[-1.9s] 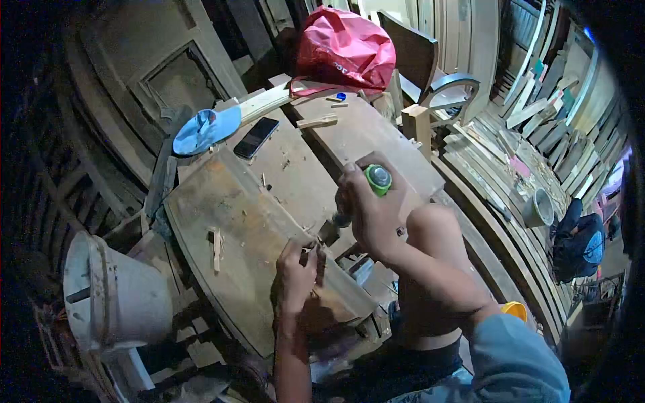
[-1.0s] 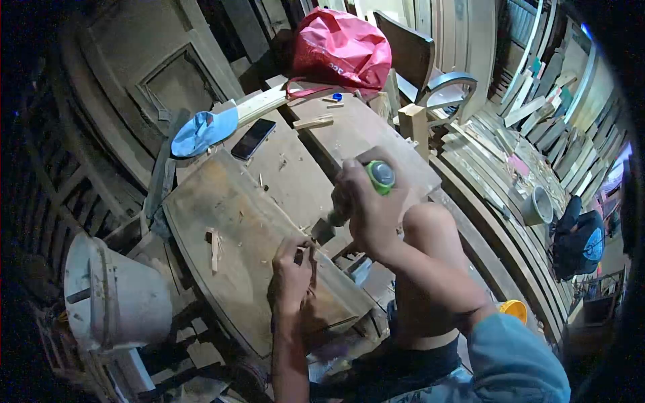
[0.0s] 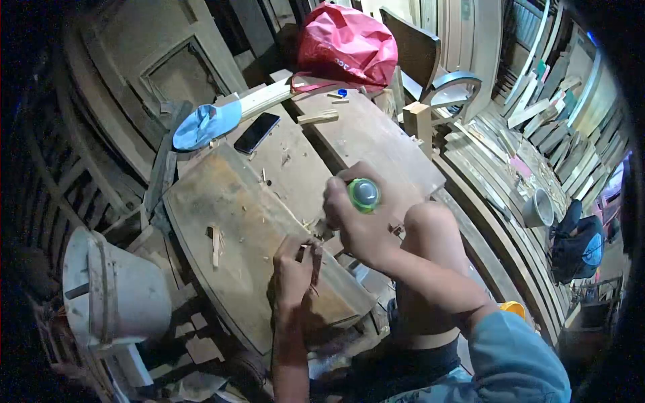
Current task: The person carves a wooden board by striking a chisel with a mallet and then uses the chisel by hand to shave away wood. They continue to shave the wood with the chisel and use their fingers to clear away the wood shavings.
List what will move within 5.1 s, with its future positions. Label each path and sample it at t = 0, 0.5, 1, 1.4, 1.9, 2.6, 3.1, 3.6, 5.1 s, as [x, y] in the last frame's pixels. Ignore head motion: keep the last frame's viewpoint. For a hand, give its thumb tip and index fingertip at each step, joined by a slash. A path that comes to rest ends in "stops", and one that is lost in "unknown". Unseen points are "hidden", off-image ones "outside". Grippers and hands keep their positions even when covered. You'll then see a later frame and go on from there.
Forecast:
green-handled chisel: [360, 197] [354, 200] [359, 210] [343, 210] [347, 206] [356, 203] [354, 212] [358, 212] [353, 222]
right hand: [325, 180]/[335, 191] [322, 188]/[334, 198] [316, 193]/[328, 201] [314, 197]/[325, 204] [312, 193]/[324, 201] [318, 192]/[332, 198] [318, 197]/[327, 204] [320, 197]/[328, 203] [315, 204]/[325, 209]

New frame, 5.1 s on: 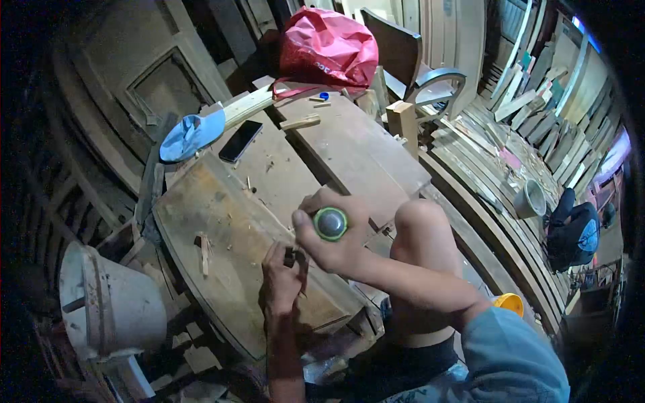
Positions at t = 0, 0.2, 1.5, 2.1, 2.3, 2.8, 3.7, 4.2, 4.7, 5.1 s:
green-handled chisel: [329, 225] [323, 217] [339, 200] [337, 227] [320, 232] [331, 216] [340, 225] [341, 220] [331, 232] [326, 240]
right hand: [290, 208]/[300, 213] [293, 206]/[302, 212] [304, 188]/[313, 201] [297, 215]/[306, 219] [290, 221]/[301, 226] [294, 210]/[307, 217] [297, 215]/[311, 219] [298, 212]/[312, 219] [291, 227]/[303, 229] [289, 229]/[305, 235]

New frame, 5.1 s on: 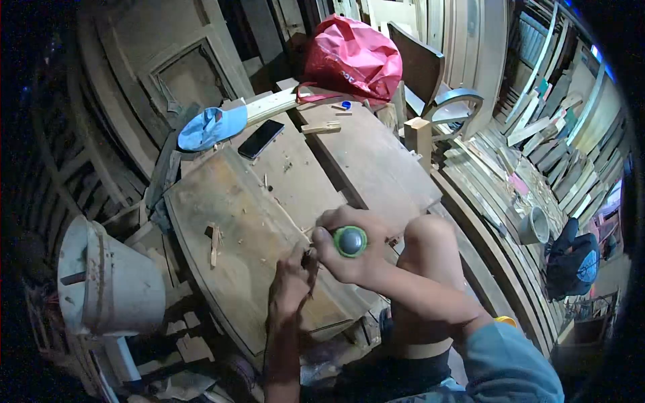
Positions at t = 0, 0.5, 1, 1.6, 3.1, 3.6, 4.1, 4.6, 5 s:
green-handled chisel: [348, 242] [347, 234] [360, 223] [357, 231] [365, 228] [351, 228] [349, 234] [353, 233] [342, 226]
right hand: [315, 228]/[328, 235] [312, 226]/[324, 230] [322, 217]/[333, 223] [316, 221]/[328, 226] [323, 215]/[335, 220] [309, 217]/[321, 223] [304, 225]/[317, 227] [309, 221]/[323, 225] [311, 217]/[323, 222]

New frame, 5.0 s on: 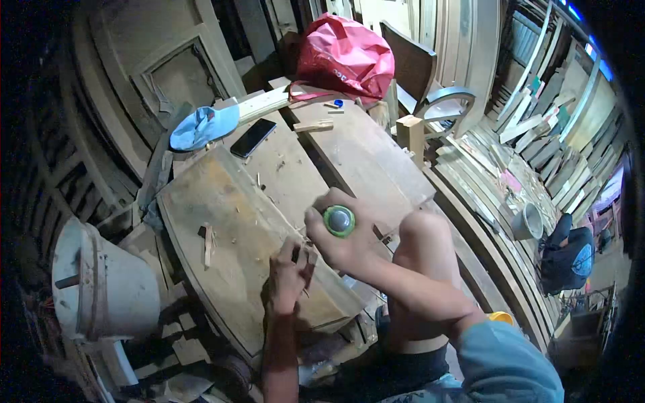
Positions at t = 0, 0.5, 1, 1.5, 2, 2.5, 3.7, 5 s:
green-handled chisel: [338, 222] [346, 219] [343, 227] [344, 225] [345, 217] [356, 211] [330, 238] [359, 212]
right hand: [305, 214]/[318, 218] [308, 210]/[319, 215] [305, 218]/[316, 220] [302, 215]/[314, 218] [308, 207]/[321, 214] [314, 201]/[326, 210] [302, 230]/[314, 231] [324, 201]/[333, 210]

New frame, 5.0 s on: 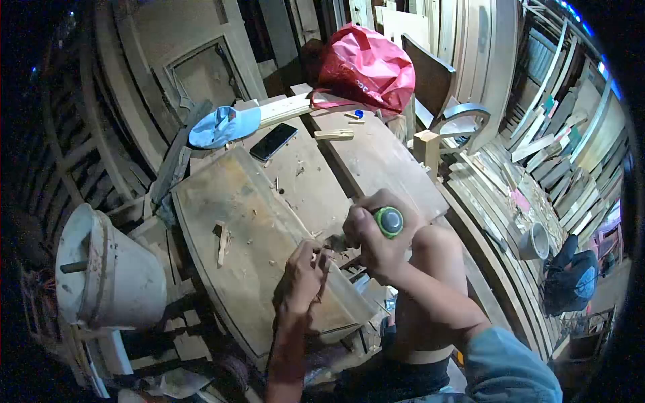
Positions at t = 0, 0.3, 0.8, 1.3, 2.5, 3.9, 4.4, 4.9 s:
green-handled chisel: [384, 223] [372, 225] [365, 225] [369, 226] [382, 223] [374, 225] [370, 224] [377, 225]
right hand: [351, 209]/[359, 219] [344, 211]/[352, 221] [335, 217]/[344, 225] [343, 217]/[350, 223] [349, 207]/[353, 213] [344, 214]/[348, 220] stops

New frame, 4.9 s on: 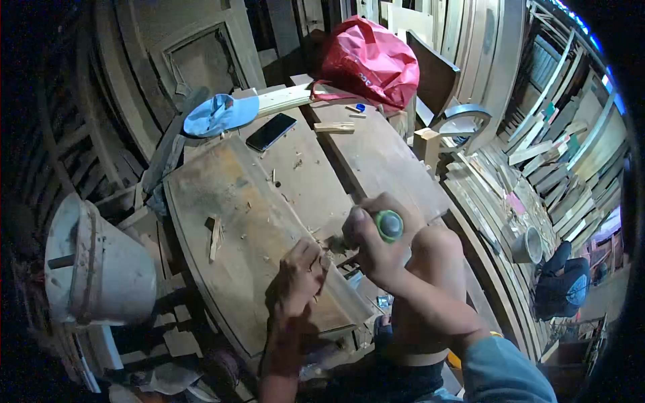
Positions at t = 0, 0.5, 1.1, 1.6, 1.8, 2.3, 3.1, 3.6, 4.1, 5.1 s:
green-handled chisel: [384, 227] [383, 226] [386, 233] [384, 233] [387, 228] [386, 231] [390, 217] [394, 239] [398, 240] [383, 242]
right hand: [349, 210]/[357, 219] [347, 209]/[354, 219] [349, 214]/[357, 223] [346, 216]/[355, 225] [348, 207]/[355, 218] [350, 212]/[357, 220] [355, 204]/[361, 215] [354, 219]/[365, 226] [354, 225]/[367, 230] [339, 226]/[351, 232]

